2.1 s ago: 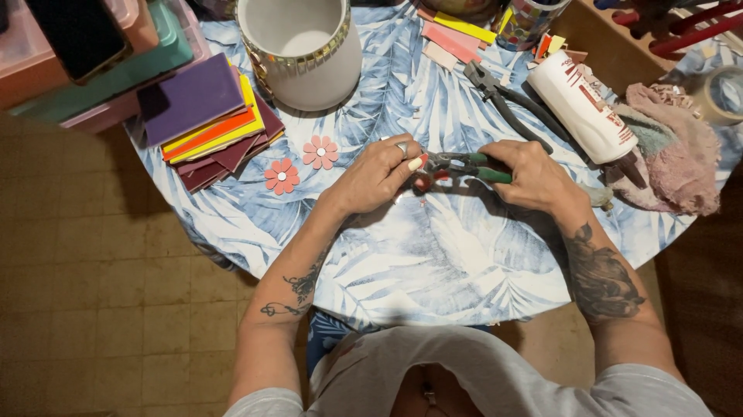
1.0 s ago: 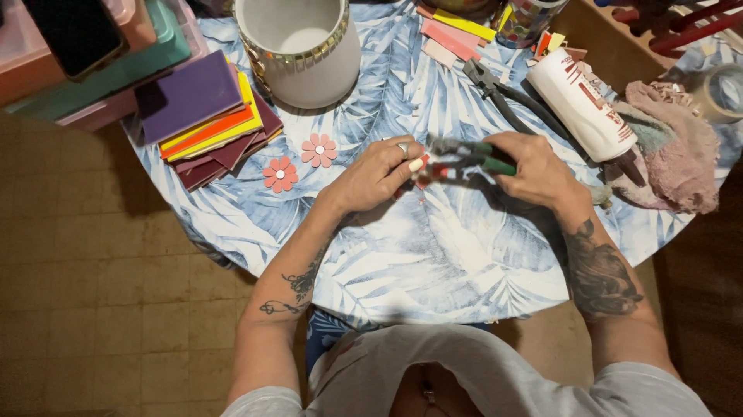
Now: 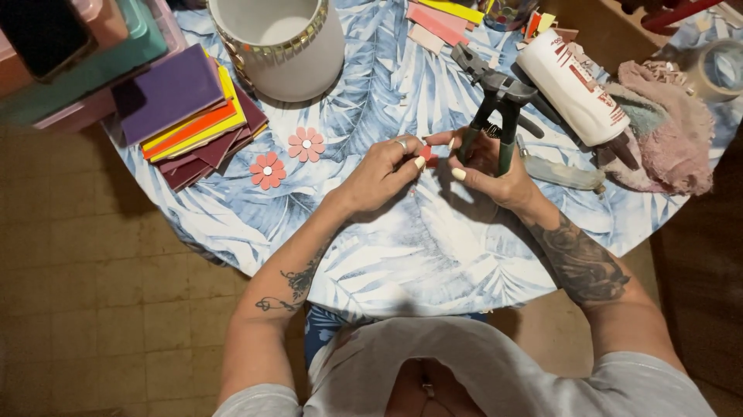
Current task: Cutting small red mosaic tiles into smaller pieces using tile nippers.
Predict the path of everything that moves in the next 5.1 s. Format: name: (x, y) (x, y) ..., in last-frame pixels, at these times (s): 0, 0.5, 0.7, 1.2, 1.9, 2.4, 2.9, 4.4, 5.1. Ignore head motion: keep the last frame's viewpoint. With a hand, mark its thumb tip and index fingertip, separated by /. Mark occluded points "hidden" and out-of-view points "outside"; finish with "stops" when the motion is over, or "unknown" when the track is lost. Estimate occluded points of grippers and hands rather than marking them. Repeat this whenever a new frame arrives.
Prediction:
green-handled tile nippers: (496, 118) (478, 125) (467, 142) (481, 149) (468, 161) (460, 164) (463, 162) (451, 149) (453, 151)
small red mosaic tile: (425, 153) (422, 163) (428, 160) (433, 160) (434, 160) (429, 158) (438, 161) (405, 143) (406, 146)
left hand: (420, 162)/(421, 167) (420, 148)/(421, 166) (424, 153)/(423, 163) (412, 141)/(423, 154) (440, 169)/(447, 185) (421, 152)/(426, 165) (435, 164)/(440, 173) (398, 136)/(398, 151) (401, 139)/(399, 154)
right hand: (451, 172)/(453, 147) (437, 179)/(437, 150) (432, 184)/(444, 149) (435, 170)/(453, 151) (436, 170)/(454, 143) (440, 173)/(455, 145) (443, 170)/(456, 146) (469, 163)/(462, 138) (470, 163)/(464, 143)

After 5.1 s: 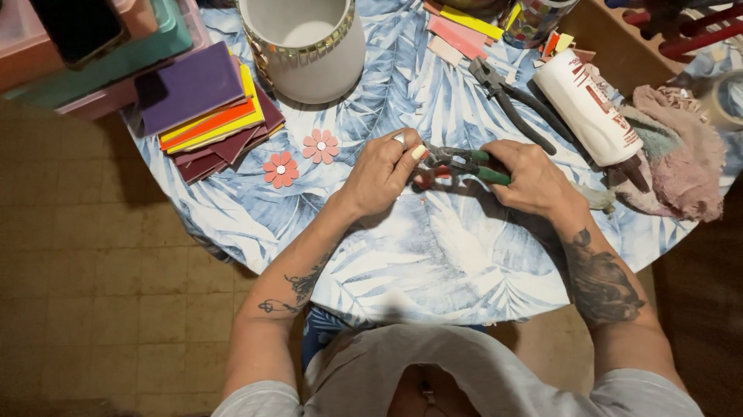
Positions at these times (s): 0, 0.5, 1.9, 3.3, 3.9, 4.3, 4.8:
green-handled tile nippers: (467, 162) (467, 162) (466, 175) (465, 183) (467, 183) (469, 172) (470, 171)
small red mosaic tile: (424, 154) (424, 155) (421, 176) (420, 188) (420, 187) (424, 174) (426, 171)
left hand: (420, 147)/(416, 161) (419, 148)/(417, 162) (419, 168)/(413, 178) (418, 182)/(410, 191) (417, 177)/(413, 188) (420, 165)/(423, 174) (423, 162)/(423, 173)
right hand: (484, 175)/(478, 156) (484, 170)/(485, 164) (483, 186)/(473, 164) (484, 191)/(478, 175) (482, 187)/(481, 178) (484, 182)/(476, 162) (484, 177)/(482, 167)

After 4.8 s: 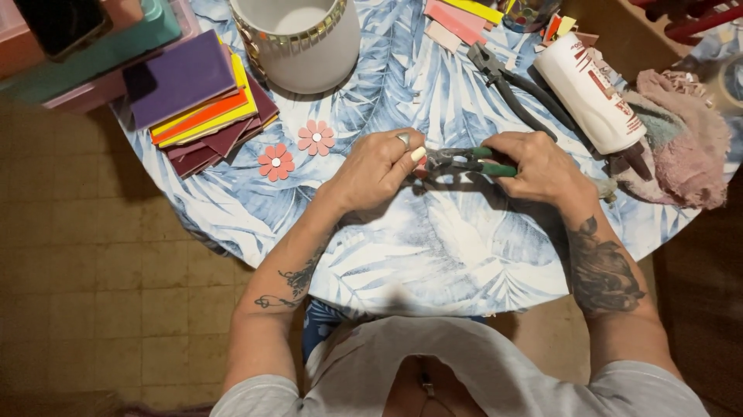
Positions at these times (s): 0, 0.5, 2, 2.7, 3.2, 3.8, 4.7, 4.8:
green-handled tile nippers: (468, 160) (494, 118) stops
small red mosaic tile: (421, 161) (428, 144) (354, 183) (309, 200) (308, 188) stops
small red mosaic tile: (415, 141) (415, 141) (415, 141) (415, 141) (415, 141) (415, 141) (415, 127) (415, 125)
left hand: (418, 151)/(419, 163) (421, 139)/(442, 133) (342, 181)/(353, 172) (298, 220)/(279, 206) (292, 200)/(285, 191) (260, 224)/(271, 196) (413, 149)/(405, 129) (410, 141)/(403, 126)
right hand: (482, 165)/(480, 156) (501, 139)/(503, 119) (498, 129)/(506, 116) (484, 130)/(504, 117) (484, 131)/(501, 117) (491, 134)/(504, 111) (504, 138)/(516, 111) (502, 137)/(514, 111)

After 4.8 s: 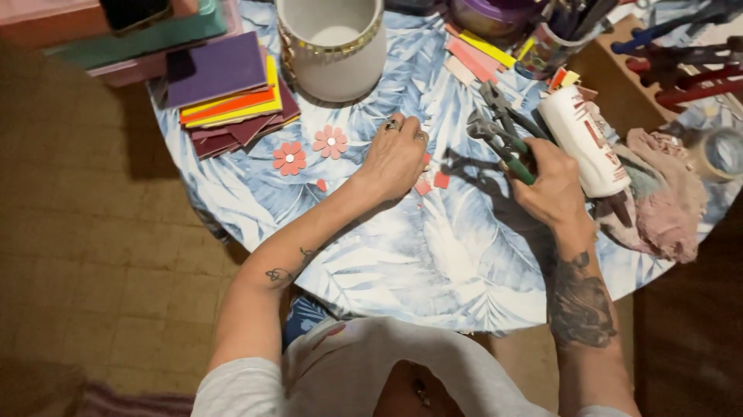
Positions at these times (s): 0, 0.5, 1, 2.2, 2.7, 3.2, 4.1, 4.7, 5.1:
green-handled tile nippers: (499, 145) (484, 153) (479, 157) (478, 157) (474, 162) stops
left hand: (422, 159)/(417, 145) (435, 151)/(434, 138) (425, 137)/(430, 125) (420, 139)/(427, 126) (431, 144)/(432, 128) (430, 147)/(433, 131) (428, 147)/(432, 127) (431, 146)/(429, 136) (431, 147)/(429, 138)
right hand: (505, 168)/(519, 146) (494, 177)/(500, 153) (498, 182)/(498, 152) (496, 180)/(496, 153) (492, 181)/(491, 156) (491, 181)/(490, 159) stops

